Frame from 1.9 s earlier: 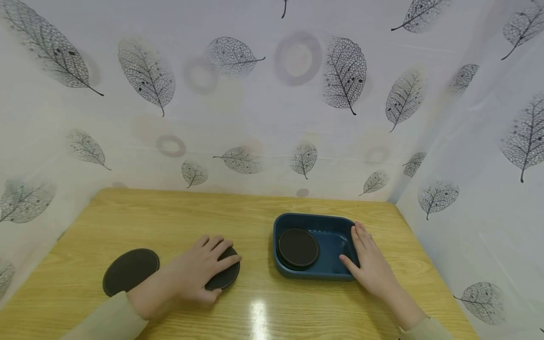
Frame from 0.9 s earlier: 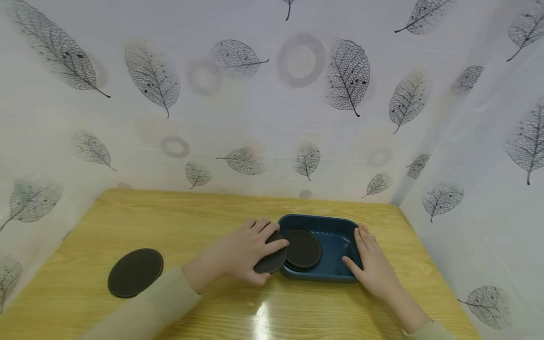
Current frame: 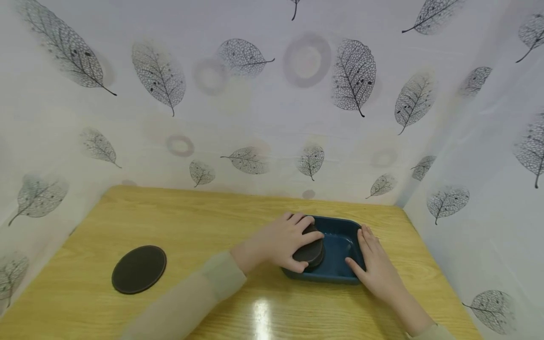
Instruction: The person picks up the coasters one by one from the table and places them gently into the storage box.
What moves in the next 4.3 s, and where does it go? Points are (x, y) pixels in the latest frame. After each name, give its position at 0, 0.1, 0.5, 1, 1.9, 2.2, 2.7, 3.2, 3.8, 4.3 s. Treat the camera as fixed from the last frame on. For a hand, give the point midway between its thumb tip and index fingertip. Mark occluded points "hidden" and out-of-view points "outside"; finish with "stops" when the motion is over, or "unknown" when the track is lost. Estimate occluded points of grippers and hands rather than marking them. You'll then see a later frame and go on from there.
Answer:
left hand: (316, 251) (318, 250) (324, 254) (323, 256) (320, 254) (319, 252) (310, 246) (285, 247) (245, 256) (219, 260)

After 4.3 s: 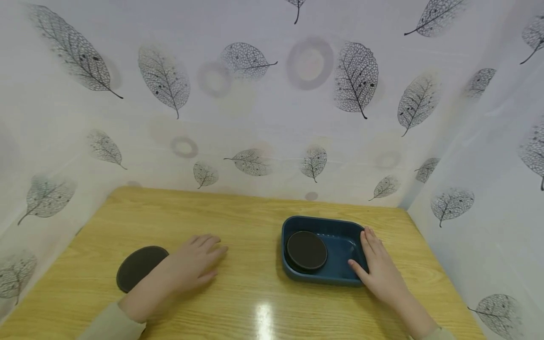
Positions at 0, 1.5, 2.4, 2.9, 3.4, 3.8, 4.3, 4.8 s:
black round coaster: (143, 269) (143, 269) (146, 268) (147, 266) (161, 256) (184, 246) (209, 239) (230, 239)
left hand: (222, 261) (171, 268) (168, 271) (169, 269) (180, 258) (198, 249) (222, 242) (243, 242)

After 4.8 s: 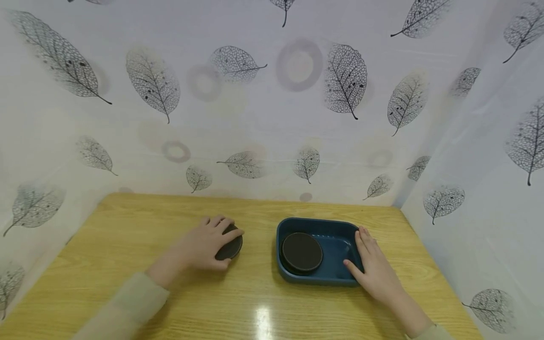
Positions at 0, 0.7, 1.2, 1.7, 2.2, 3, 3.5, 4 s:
black round coaster: (224, 243) (254, 239) (277, 241) (295, 245) (305, 246) (307, 252) stops
left hand: (237, 246) (267, 245) (289, 247) (308, 253) (320, 253) (322, 260) (321, 259) (317, 256)

